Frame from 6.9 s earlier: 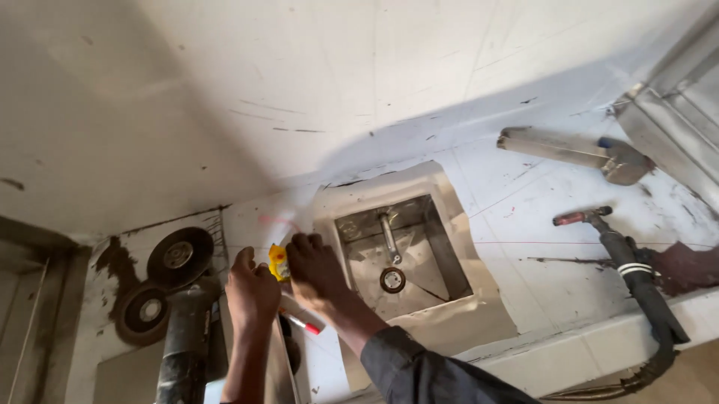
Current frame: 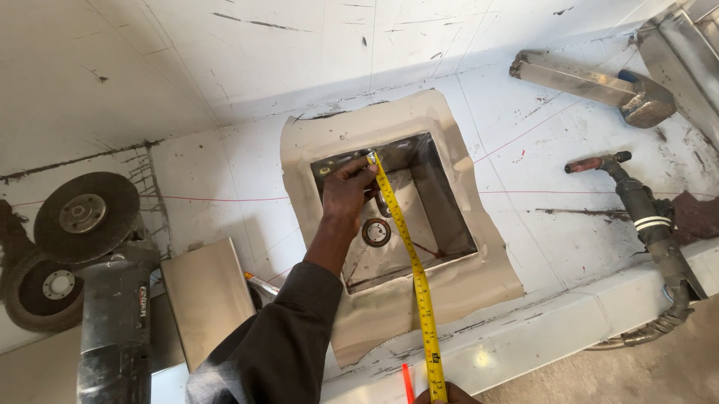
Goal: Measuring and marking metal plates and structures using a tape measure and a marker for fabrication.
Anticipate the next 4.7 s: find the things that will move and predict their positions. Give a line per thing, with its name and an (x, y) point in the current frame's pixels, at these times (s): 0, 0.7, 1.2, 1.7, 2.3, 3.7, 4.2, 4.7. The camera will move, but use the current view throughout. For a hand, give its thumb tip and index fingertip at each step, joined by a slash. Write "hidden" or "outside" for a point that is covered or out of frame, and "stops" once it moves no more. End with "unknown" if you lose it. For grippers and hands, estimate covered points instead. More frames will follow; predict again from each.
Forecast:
rectangular steel plate: (210, 301) (238, 339) (286, 302) (300, 315) (306, 315) (303, 326) stops
yellow tape measure: hidden hidden (494, 365) (462, 269) (468, 272) (490, 301) stops
red and white marker: (263, 284) (263, 284) (263, 284) (263, 284) (263, 284) (229, 270) (221, 266) (208, 249)
red marker cap: hidden (287, 250) (287, 250) (287, 250) (287, 250) (229, 262) (225, 253) (196, 235)
left hand: (375, 167)/(372, 159) (237, 271)/(213, 259) (199, 284)/(195, 307) (173, 339)/(186, 318) (218, 336)/(211, 320) (211, 338)/(216, 319) stops

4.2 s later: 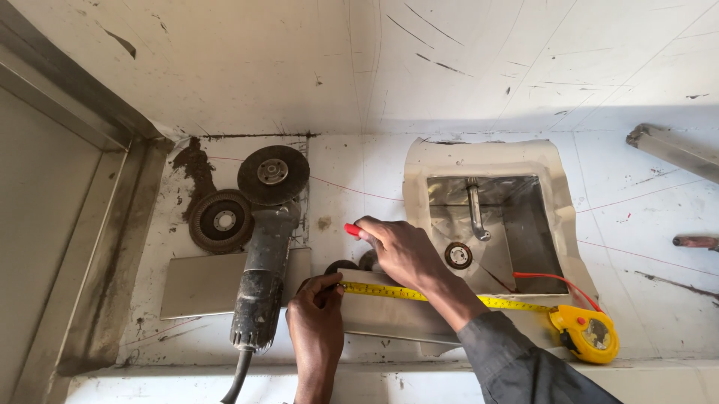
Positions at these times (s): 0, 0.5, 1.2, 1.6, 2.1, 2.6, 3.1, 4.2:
yellow tape measure: (586, 333) (586, 333) (586, 333) (586, 333) (586, 333) (586, 333) (586, 333) (573, 316)
red and white marker: (365, 233) (367, 214) (464, 286) (441, 303) (436, 303) (437, 303) (449, 300) (610, 310)
red marker cap: (353, 229) (334, 209) stops
right hand: (370, 234)/(364, 239) (366, 250)/(372, 190) (450, 285)/(441, 289) (419, 300)/(415, 307) (417, 301)/(410, 305) (417, 301)/(410, 306) (426, 297)/(418, 302) (557, 327)/(575, 284)

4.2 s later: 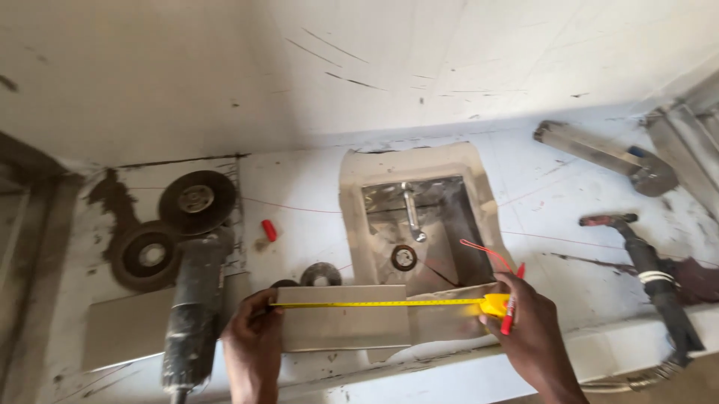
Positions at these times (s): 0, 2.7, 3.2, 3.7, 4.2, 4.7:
yellow tape measure: (497, 306) (540, 285) stops
red and white marker: (512, 301) hidden hidden outside (327, 300) (368, 301)
orange and black try square: hidden hidden hidden outside (354, 281) (301, 296)
left hand: (280, 314)/(276, 292) (442, 94)/(432, 85) unknown
right hand: (485, 319)/(497, 277) (486, 285)/(494, 270) unknown

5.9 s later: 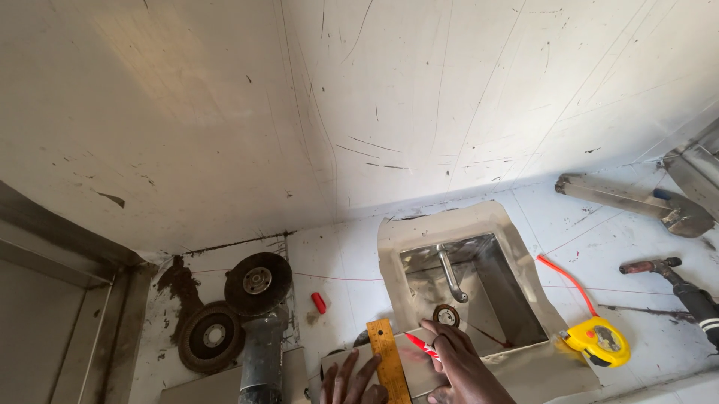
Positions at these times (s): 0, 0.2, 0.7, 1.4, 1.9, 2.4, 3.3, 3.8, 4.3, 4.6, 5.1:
rectangular steel plate: (407, 365) (409, 363) (388, 372) (397, 362) (399, 362) (403, 365) (406, 364) (406, 364) (405, 364) (399, 369) (399, 369)
red and white marker: (427, 349) (425, 347) (426, 345) (435, 343) (438, 339) (436, 343) (443, 342) (444, 341) (444, 342) (469, 328) (430, 344)
orange and black try square: (390, 367) (393, 361) (394, 386) (383, 376) (387, 377) (388, 380) (393, 382) (392, 380) stops
left hand: (389, 386)/(377, 394) (398, 384)/(381, 393) outside outside/(386, 378) outside/(383, 378) outside/(395, 374) outside/(398, 374) outside/(392, 374) stops
right hand: (435, 398)/(443, 376) (436, 375)/(440, 366) (426, 366)/(415, 325) (430, 383)/(414, 329) (442, 386)/(417, 326) (444, 394)/(425, 333) (449, 391)/(426, 331) (450, 389)/(442, 350) (449, 390)/(429, 332) (461, 333)/(447, 328) (416, 350)/(409, 335)

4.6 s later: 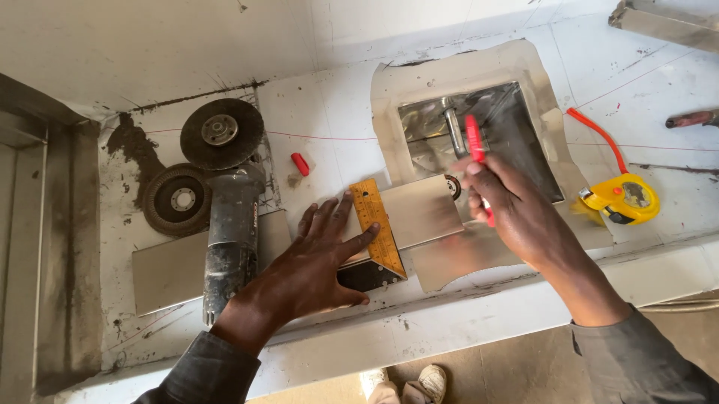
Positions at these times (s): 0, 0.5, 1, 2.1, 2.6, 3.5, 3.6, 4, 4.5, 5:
rectangular steel plate: (395, 219) (395, 219) (395, 219) (393, 225) (387, 204) (387, 222) stops
yellow tape measure: (625, 199) (625, 199) (625, 199) (625, 199) (625, 199) (531, 247) (494, 265) (506, 224) (509, 198) (528, 186)
red and white marker: (480, 168) (429, 185) (406, 199) (417, 188) (447, 200) (537, 219) (498, 233) (483, 189) (477, 172) (490, 162)
orange and black try square: (379, 232) (376, 232) (373, 233) (374, 241) (305, 212) (287, 206) stops
left hand: (364, 301)/(379, 226) (362, 302)/(377, 226) (361, 302)/(376, 227) (350, 300)/(359, 266) (346, 266)/(315, 247) (512, 295)/(483, 255) (491, 285)/(468, 268) (334, 236)/(333, 234) (344, 238)/(345, 220) (344, 234)/(354, 220)
right hand: (469, 173)/(451, 172) (410, 192)/(403, 177) (396, 203)/(377, 200) (432, 264)/(409, 195) (379, 261)/(433, 215) (513, 269)/(507, 224) (478, 285)/(474, 243) (490, 233)/(480, 214) (484, 192)/(477, 197) (488, 183)/(490, 190)

